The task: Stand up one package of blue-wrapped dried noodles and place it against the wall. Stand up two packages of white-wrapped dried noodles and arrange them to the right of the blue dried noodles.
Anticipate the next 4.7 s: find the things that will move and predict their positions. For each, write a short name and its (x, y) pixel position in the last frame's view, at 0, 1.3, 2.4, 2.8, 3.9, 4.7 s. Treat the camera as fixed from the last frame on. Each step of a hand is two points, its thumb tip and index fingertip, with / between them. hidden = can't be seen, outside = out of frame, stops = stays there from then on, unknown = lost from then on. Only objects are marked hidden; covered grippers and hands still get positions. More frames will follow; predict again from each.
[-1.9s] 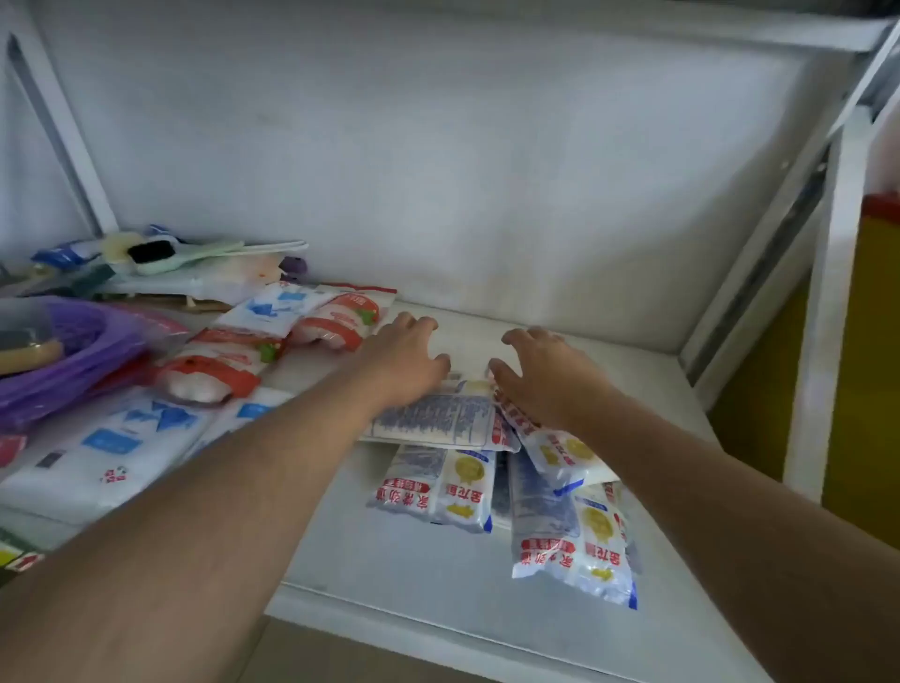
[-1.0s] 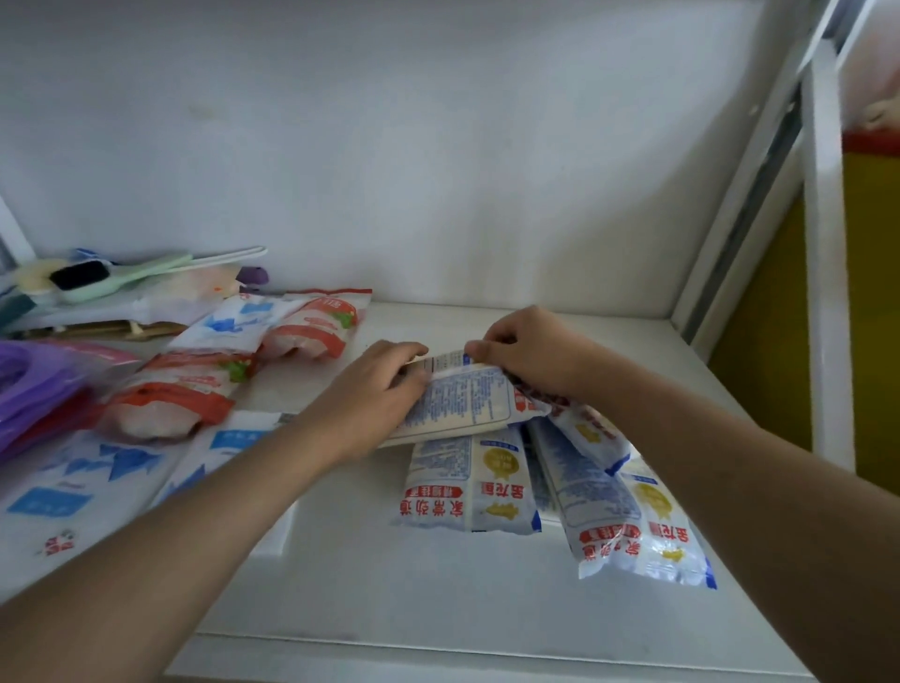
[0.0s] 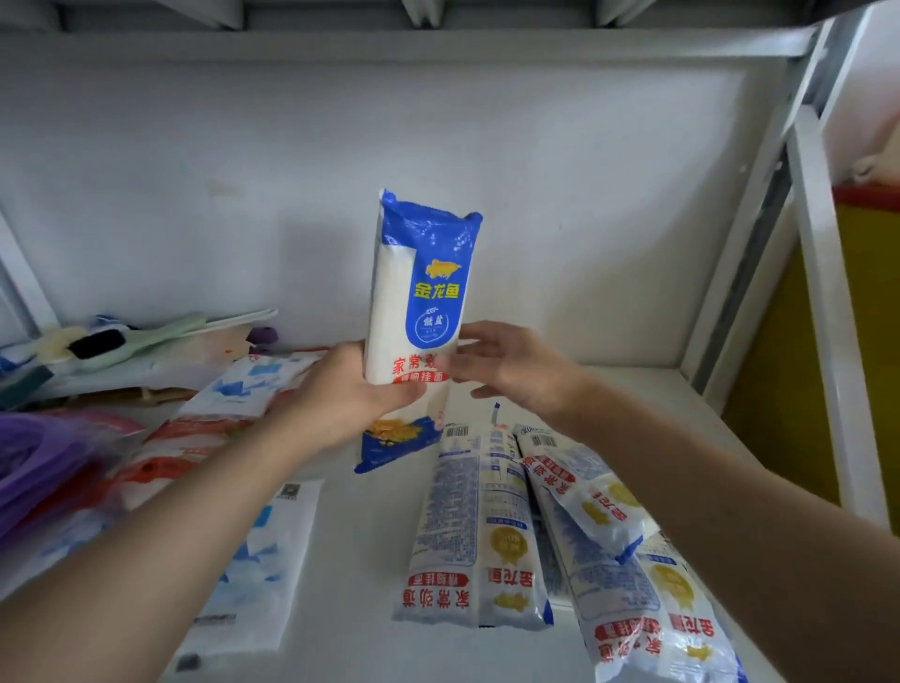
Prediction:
blue and white dried noodle package: (418, 331) (420, 292) (413, 299) stops
left hand: (422, 385)/(417, 365) (409, 335)/(404, 319) (404, 340)/(401, 324) (407, 330)/(395, 315) (473, 438)/(451, 462) (485, 451)/(470, 454)
right hand: (437, 360)/(441, 343) (432, 297)/(442, 294) (419, 309)/(428, 306) (420, 308)/(435, 308) (471, 456)/(478, 430) (470, 442)/(478, 422)

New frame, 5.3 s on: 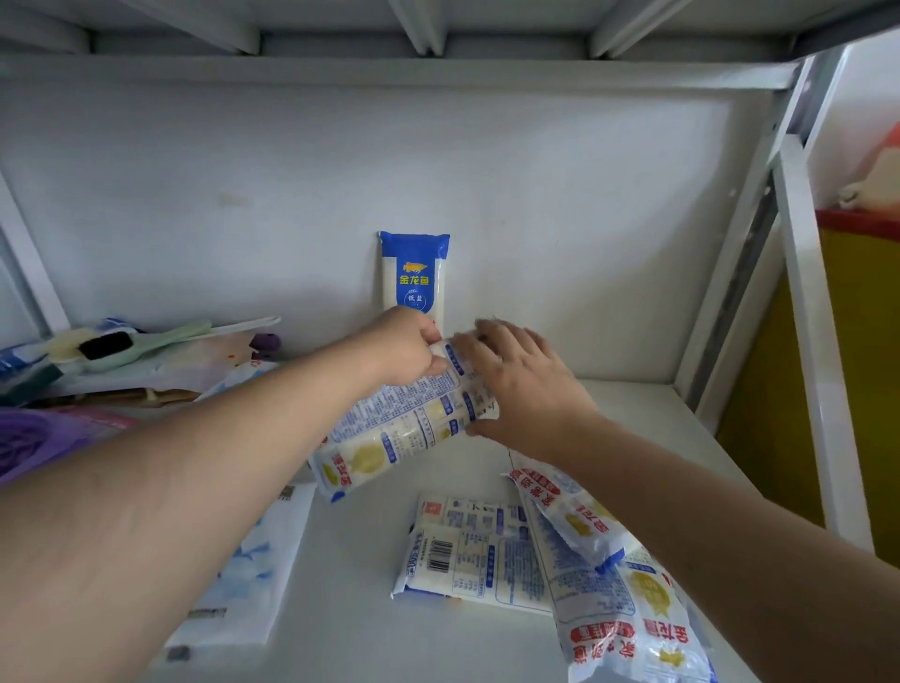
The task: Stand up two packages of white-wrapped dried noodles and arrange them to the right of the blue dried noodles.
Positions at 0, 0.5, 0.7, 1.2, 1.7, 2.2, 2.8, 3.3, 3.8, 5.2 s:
blue and white dried noodle package with a loose blue strip: (404, 420) (459, 332) (468, 325) (481, 325) (475, 296) (471, 306) (471, 308) (493, 315) stops
white dried noodle package: (577, 514) (577, 514) (577, 514) (577, 514) (577, 514) (577, 514) (577, 514) (577, 514) (571, 502) (614, 348)
left hand: (449, 366)/(441, 342) (447, 296)/(446, 286) (444, 295)/(439, 289) (469, 347)/(452, 322) (473, 325)/(449, 286) (477, 355)/(443, 305) (480, 366)/(445, 310) (497, 391)/(483, 338) (581, 445)/(568, 433) (591, 320)/(538, 279)
right hand: (459, 425)/(455, 326) (478, 336)/(491, 339) (468, 338)/(466, 332) (478, 351)/(481, 336) (478, 326)/(478, 314) (471, 339)/(471, 328) (469, 336)/(473, 335) (511, 354)/(529, 350) (562, 426)/(566, 418) (613, 377)/(608, 367)

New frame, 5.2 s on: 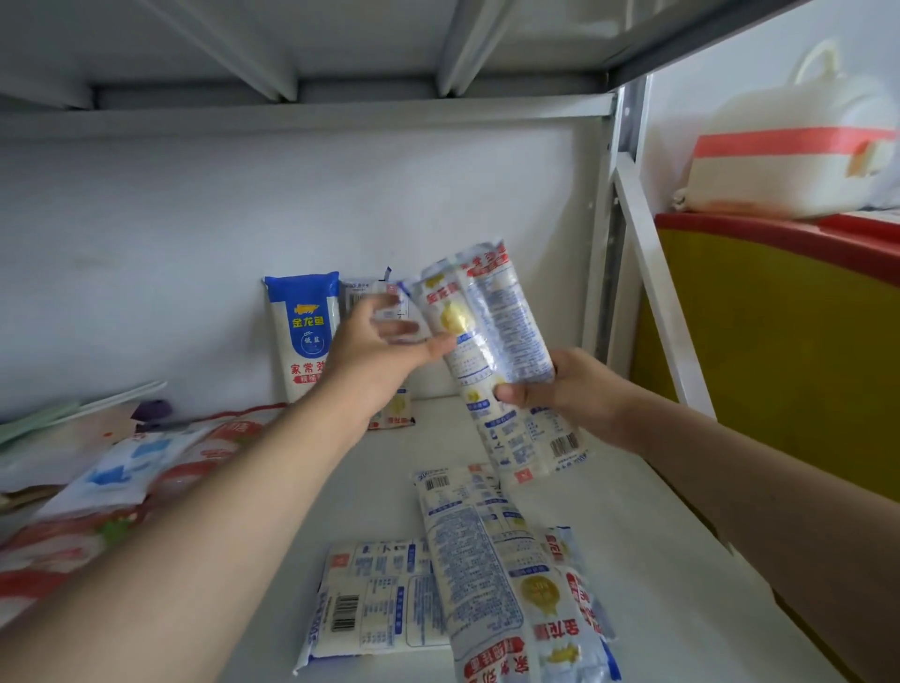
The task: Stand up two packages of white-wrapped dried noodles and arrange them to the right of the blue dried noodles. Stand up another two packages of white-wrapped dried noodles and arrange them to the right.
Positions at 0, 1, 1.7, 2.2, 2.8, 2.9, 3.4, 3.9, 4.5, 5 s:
white dried noodle package: (499, 362) (456, 346) (438, 341) (438, 341) (438, 340) (438, 340) (446, 339) stops
white dried noodle package: (499, 577) (499, 577) (499, 577) (499, 577) (499, 577) (499, 577) (499, 577) (502, 615) (455, 498) (462, 440)
left hand: (461, 341)/(413, 307) (466, 408)/(446, 381) (435, 394)/(414, 336) (441, 401)/(418, 343) (438, 406)/(417, 344) (434, 405)/(414, 346) (425, 431)/(413, 411) (467, 479)/(423, 465) (433, 383)/(391, 366) (416, 393)/(390, 312)
right hand: (494, 391)/(494, 381) (462, 375)/(462, 362) (448, 360)/(446, 350) (446, 357)/(446, 350) (442, 359)/(446, 357) (443, 363)/(448, 358) (463, 408)/(479, 393) (468, 472)/(489, 454) (473, 429)/(467, 447) (476, 436)/(475, 408)

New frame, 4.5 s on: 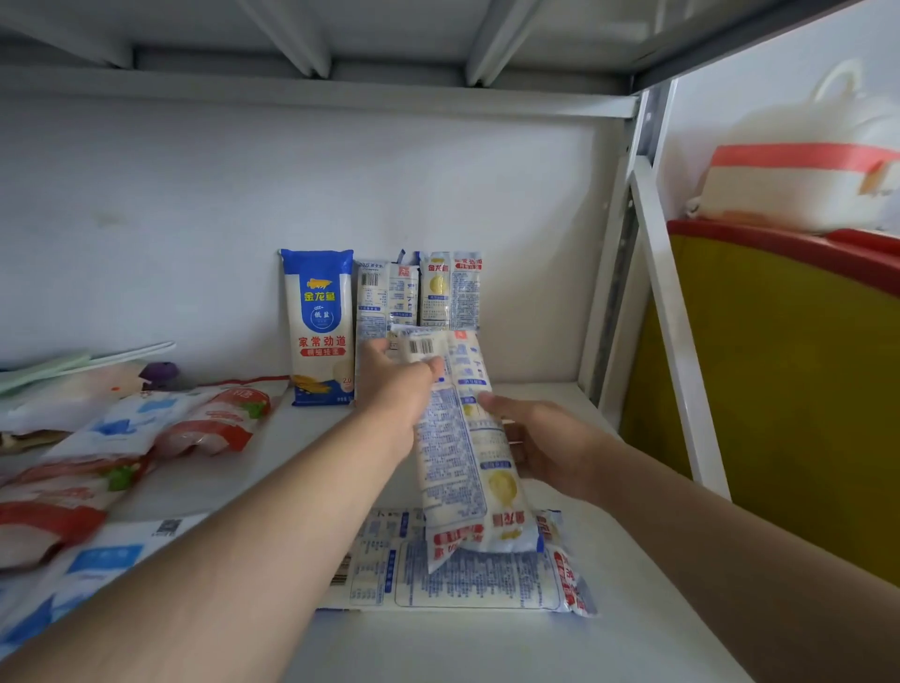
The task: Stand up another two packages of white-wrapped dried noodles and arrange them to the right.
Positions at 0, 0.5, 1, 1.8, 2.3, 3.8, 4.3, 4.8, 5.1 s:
white dried noodle package: (461, 439) (468, 401) (467, 358) (496, 345) (515, 336) (510, 327) stops
left hand: (439, 360)/(399, 341) (421, 369)/(404, 287) (449, 367)/(443, 352) (494, 364)/(479, 351) (502, 390)/(492, 329) (499, 404)/(485, 349) (477, 465)/(465, 426) (456, 560)/(441, 514) (459, 559)/(442, 530)
right hand: (475, 407)/(467, 426) (476, 415)/(477, 389) (484, 350)/(494, 309) (508, 359)/(504, 358) (520, 351)/(515, 354) (515, 339)/(536, 344) (473, 410)/(482, 426) (451, 524)/(460, 511) (468, 551)/(474, 524)

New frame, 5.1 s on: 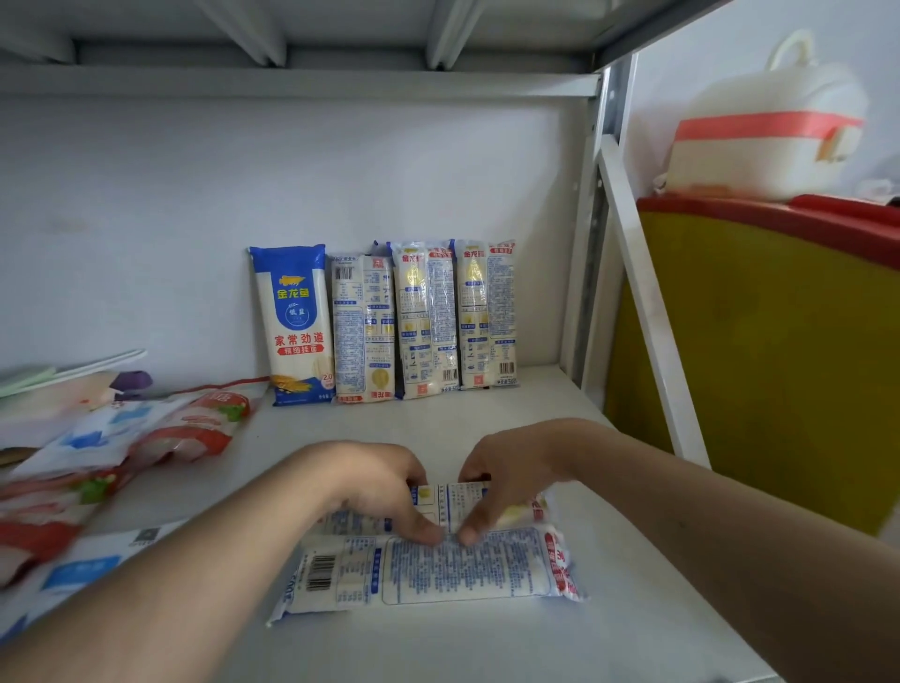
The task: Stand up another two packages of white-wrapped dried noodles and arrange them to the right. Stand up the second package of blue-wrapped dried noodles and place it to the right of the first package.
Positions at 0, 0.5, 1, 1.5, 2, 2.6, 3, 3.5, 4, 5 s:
white dried noodle package: (426, 552) (430, 465) (420, 367) (439, 366) (495, 340) (548, 311) stops
left hand: (446, 543)/(430, 517) (436, 495)/(429, 459) (452, 389)/(430, 366) (473, 401)/(460, 368) (496, 403)/(491, 379) (548, 373)/(542, 334) (557, 393)/(526, 338) (569, 381)/(523, 334) (527, 395)/(508, 346) (371, 424)/(369, 368)
right hand: (456, 534)/(461, 509) (464, 432)/(450, 403) (465, 334)/(480, 336) (452, 377)/(450, 369) (515, 348)/(514, 342) (566, 332)/(559, 323) (561, 328)/(560, 322) (555, 331)/(555, 325) (545, 345)/(556, 333) (399, 384)/(429, 348)

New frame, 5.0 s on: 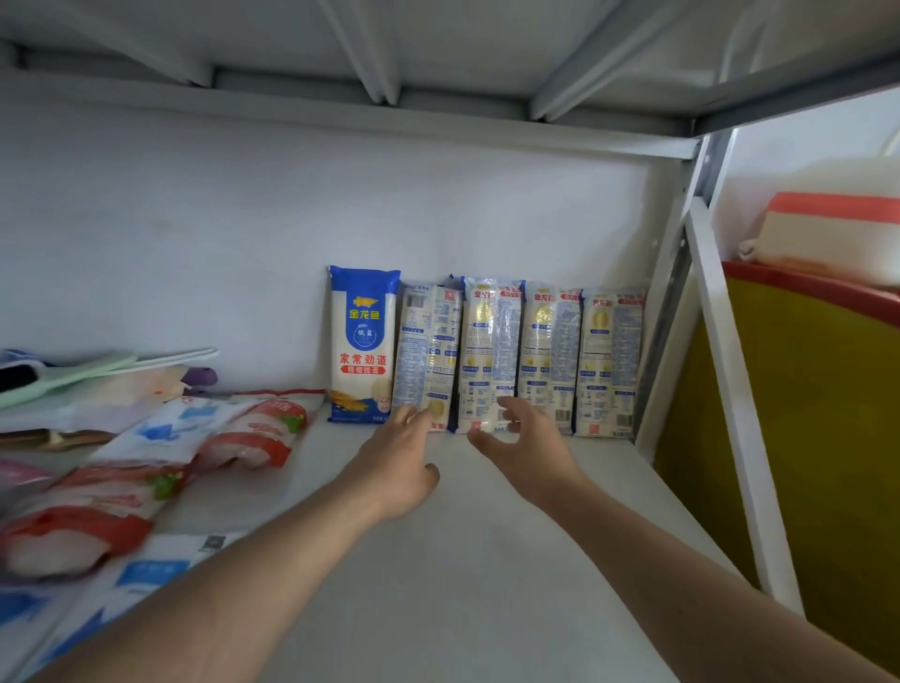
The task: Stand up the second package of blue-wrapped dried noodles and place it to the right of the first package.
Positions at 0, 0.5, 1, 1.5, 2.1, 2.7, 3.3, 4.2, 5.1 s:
blue and white dried noodle package with a loose blue strip: (427, 355) (427, 355) (427, 355) (427, 355) (429, 354) (428, 361) (435, 370) (435, 422) (450, 397)
left hand: (436, 461)/(437, 403) (359, 409)/(343, 368) (370, 385)/(358, 369) (359, 386)/(353, 367) (436, 377)/(408, 340) (437, 390)/(416, 371) (438, 409)/(421, 378) (462, 349)/(447, 359) (441, 276)/(449, 287)
right hand: (469, 425)/(499, 390) (375, 409)/(400, 381) (368, 376)/(374, 358) (354, 374)/(361, 357) (454, 371)/(451, 367) (465, 375)/(468, 357) (433, 395)/(434, 381) (470, 393)/(491, 352) (425, 433)/(437, 401)

